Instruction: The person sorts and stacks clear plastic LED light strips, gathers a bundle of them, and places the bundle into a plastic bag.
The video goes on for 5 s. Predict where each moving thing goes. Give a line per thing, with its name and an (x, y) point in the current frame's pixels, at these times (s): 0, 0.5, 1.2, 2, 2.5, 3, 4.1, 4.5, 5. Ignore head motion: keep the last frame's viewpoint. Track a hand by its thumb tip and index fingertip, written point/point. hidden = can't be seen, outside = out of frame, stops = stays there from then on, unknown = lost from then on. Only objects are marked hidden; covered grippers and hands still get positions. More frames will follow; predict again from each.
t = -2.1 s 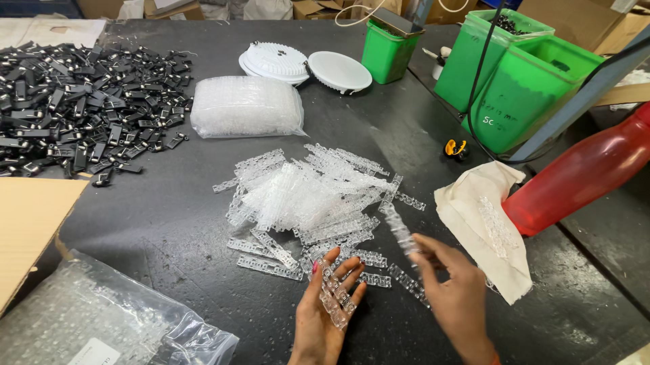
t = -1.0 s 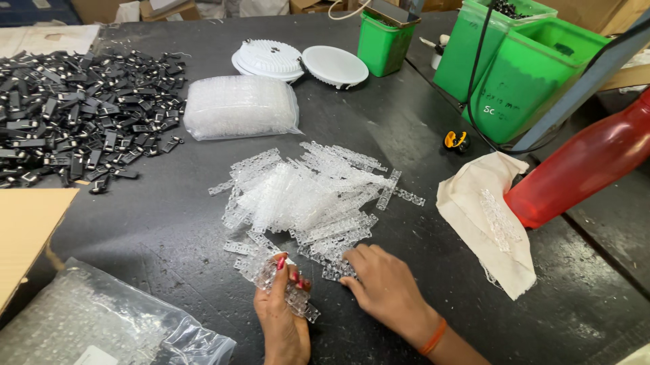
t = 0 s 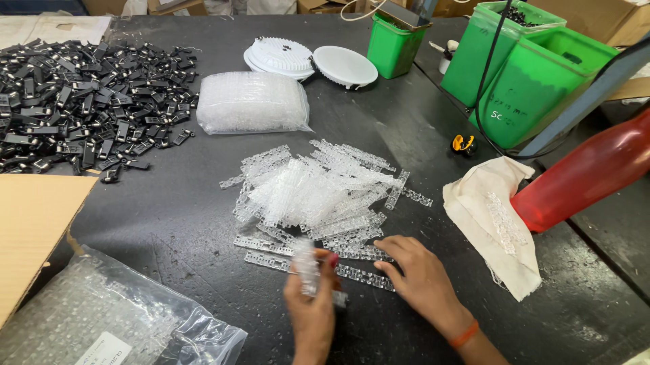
bundle of clear plastic strips: (310, 272) (297, 286) (300, 278) (276, 281) (272, 284) (275, 286) (302, 283) (316, 281) (314, 283)
clear plastic strip: (366, 277) (366, 277) (366, 277) (366, 277) (368, 278) (387, 239) (386, 237) (351, 263) hidden
clear plastic strip: (360, 251) (381, 263) (321, 277) hidden hidden hidden hidden hidden hidden
left hand: (333, 262)/(333, 259) (282, 261)/(290, 254) (310, 256)/(305, 257) (262, 250)/(267, 257) (262, 253)/(265, 261) (270, 253)/(273, 264) (292, 258)/(301, 252) (315, 259)/(320, 250) (315, 260)/(316, 250)
right hand: (376, 261)/(376, 243) (406, 266)/(398, 252) (331, 274)/(324, 269) (364, 302)/(374, 276) (372, 282)/(378, 271) (394, 248)/(382, 234) (385, 247)/(381, 234) (339, 267)/(340, 259) (367, 241)/(371, 233)

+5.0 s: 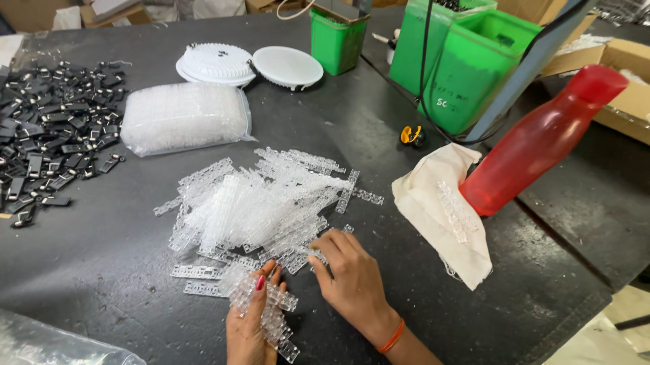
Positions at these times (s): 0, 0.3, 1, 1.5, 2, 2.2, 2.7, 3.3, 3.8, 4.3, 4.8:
bundle of clear plastic strips: (262, 307) (261, 303) (263, 284) (266, 274) (253, 280) (254, 283) (273, 284) (260, 292) (267, 316) (266, 320) (272, 310)
left hand: (260, 283)/(263, 270) (261, 282)/(265, 269) (258, 278)/(267, 266) (252, 270)/(262, 262) (249, 268)/(258, 261) (246, 272)/(255, 264) (244, 281)/(253, 272) (243, 283)/(252, 273) (246, 283)/(255, 266) (252, 291)/(257, 270) (254, 286)/(262, 264)
right hand: (306, 260)/(311, 250) (271, 322)/(268, 285) (285, 299)/(282, 278) (287, 279)/(285, 264) (293, 279)/(295, 262) (301, 280)/(297, 260) (287, 300)/(289, 279) (287, 283)/(288, 279) (439, 216)/(438, 191) (304, 281)/(307, 259) (287, 338)/(289, 312)

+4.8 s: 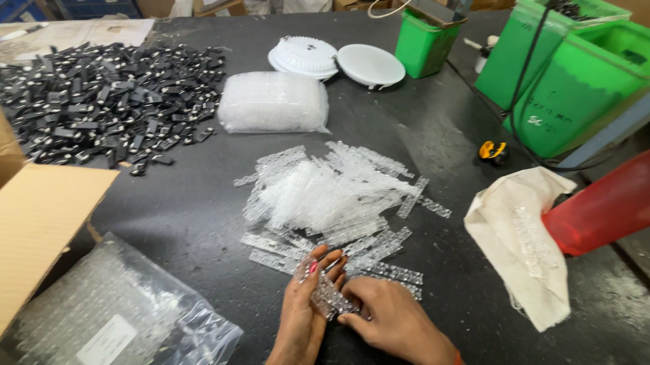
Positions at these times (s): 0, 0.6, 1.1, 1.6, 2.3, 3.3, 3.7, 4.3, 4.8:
bundle of clear plastic strips: (327, 294) (328, 284) (317, 295) (323, 294) (287, 292) (304, 295) (323, 300) (290, 286) (292, 289)
left hand: (315, 268)/(323, 251) (315, 276)/(320, 256) (314, 275)/(317, 260) (309, 265)/(324, 252) (287, 266)/(292, 256) (300, 266)/(309, 260) (307, 269)/(325, 259) (291, 273)/(304, 278) (299, 267)/(310, 272)
right hand: (340, 322)/(344, 300) (359, 299)/(369, 290) (474, 235)/(456, 231) (382, 260)/(383, 250) (402, 238)/(401, 237) (395, 242)/(397, 235) (380, 250)/(373, 233) (363, 274)/(355, 249) (397, 285)/(400, 274)

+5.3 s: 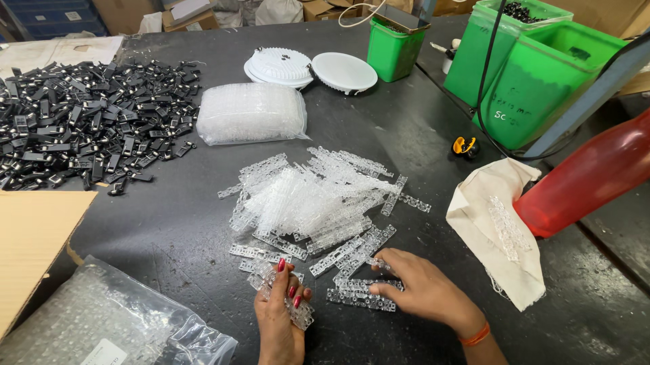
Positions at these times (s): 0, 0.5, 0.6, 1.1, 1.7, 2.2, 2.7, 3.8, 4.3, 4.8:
bundle of clear plastic strips: (283, 295) (290, 299) (297, 299) (261, 287) (283, 289) (284, 293) (308, 302) (293, 297) (299, 297) (295, 289)
clear plastic strip: (382, 266) (374, 244) (372, 239) hidden hidden hidden hidden hidden hidden hidden
clear plastic strip: (366, 286) (366, 286) (366, 286) (366, 286) (354, 268) hidden hidden hidden hidden hidden
clear plastic strip: (361, 300) (361, 300) (361, 300) (361, 300) (361, 300) (366, 290) (336, 300) hidden hidden hidden
clear plastic strip: hidden hidden hidden hidden (370, 248) (370, 248) (370, 248) (368, 262) hidden hidden
left hand: (282, 268)/(292, 270) (286, 271)/(297, 270) (292, 271)/(303, 270) (278, 268)/(283, 264) (294, 269)/(298, 266) (288, 268)/(293, 272) (313, 279)/(316, 271) (298, 272)/(298, 270) (310, 275)/(302, 269) (316, 273)/(307, 269)
right hand: (374, 284)/(378, 262) (381, 254)/(386, 257) (375, 251)/(373, 252) (360, 275)/(362, 259) (370, 272)/(370, 268) (370, 299)/(378, 286) (362, 265)/(361, 248) (374, 275)/(376, 261) (338, 287)/(335, 276) (364, 265)/(364, 257)

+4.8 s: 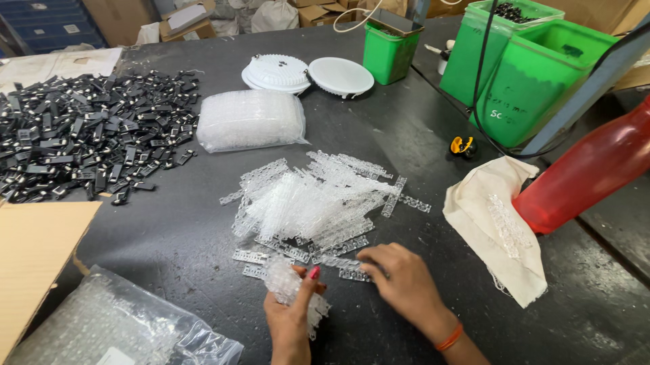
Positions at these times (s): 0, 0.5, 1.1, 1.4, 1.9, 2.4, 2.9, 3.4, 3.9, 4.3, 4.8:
bundle of clear plastic strips: (295, 292) (280, 295) (287, 300) (302, 304) (293, 284) (281, 293) (297, 298) (305, 286) (301, 283) (305, 276) (283, 283)
pair of clear plastic strips: (350, 269) (366, 272) (367, 274) (349, 262) hidden hidden hidden hidden hidden hidden hidden
clear plastic strip: hidden hidden hidden hidden hidden (339, 261) (321, 289) (326, 258) hidden hidden hidden
left hand: (314, 275)/(306, 272) (288, 272)/(283, 270) (292, 276)/(289, 274) (310, 280)/(304, 277) (319, 275)/(300, 266) (293, 271)/(286, 268) (318, 281)/(309, 268) (335, 284)/(322, 266) (332, 274)/(320, 267) (329, 273)/(321, 264) (299, 268)/(291, 262)
right hand: (362, 266)/(362, 258) (372, 284)/(371, 257) (372, 288)/(372, 265) (355, 281)/(354, 258) (350, 266)/(342, 233) (364, 267)/(361, 262) (325, 302)/(318, 289) (333, 251)/(327, 240) (349, 218)/(343, 202) (357, 242)/(348, 230) (414, 255)/(397, 240)

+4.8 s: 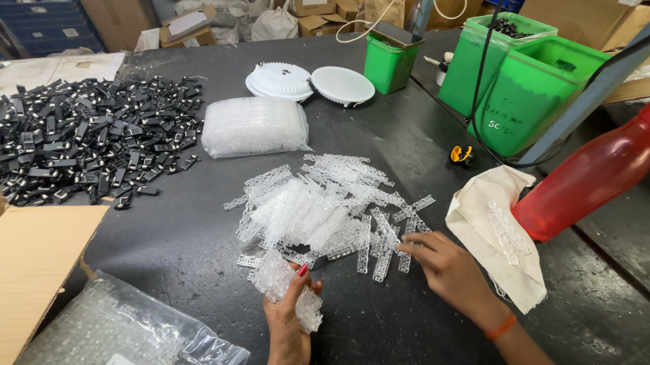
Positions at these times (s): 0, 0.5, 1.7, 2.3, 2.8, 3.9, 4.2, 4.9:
bundle of clear plastic strips: (287, 289) (287, 291) (291, 290) (303, 291) (317, 285) (314, 288) (327, 283) (319, 288)
clear plastic strip: (364, 243) (364, 243) (370, 260) hidden hidden hidden hidden hidden
clear plastic strip: (385, 255) (385, 255) (385, 255) (385, 255) (385, 255) (385, 255) (389, 265) (420, 292)
clear plastic strip: (407, 246) (407, 246) (407, 246) (407, 246) (400, 271) hidden hidden hidden
clear plastic strip: hidden hidden hidden hidden (402, 238) (402, 238) (402, 238) (423, 255)
left hand: (304, 273)/(296, 268) (302, 274)/(295, 270) (308, 276)/(296, 268) (330, 281)/(313, 271) (344, 288)/(328, 274) (346, 287)/(333, 274) (353, 295)/(334, 269) (345, 286)/(333, 276)
right hand: (418, 260)/(401, 246) (374, 238)/(387, 222) (384, 257)/(379, 248) (361, 278)/(359, 272) (410, 278)/(409, 263) (375, 266)/(385, 247) (397, 283)/(372, 263) (431, 261)/(430, 251)

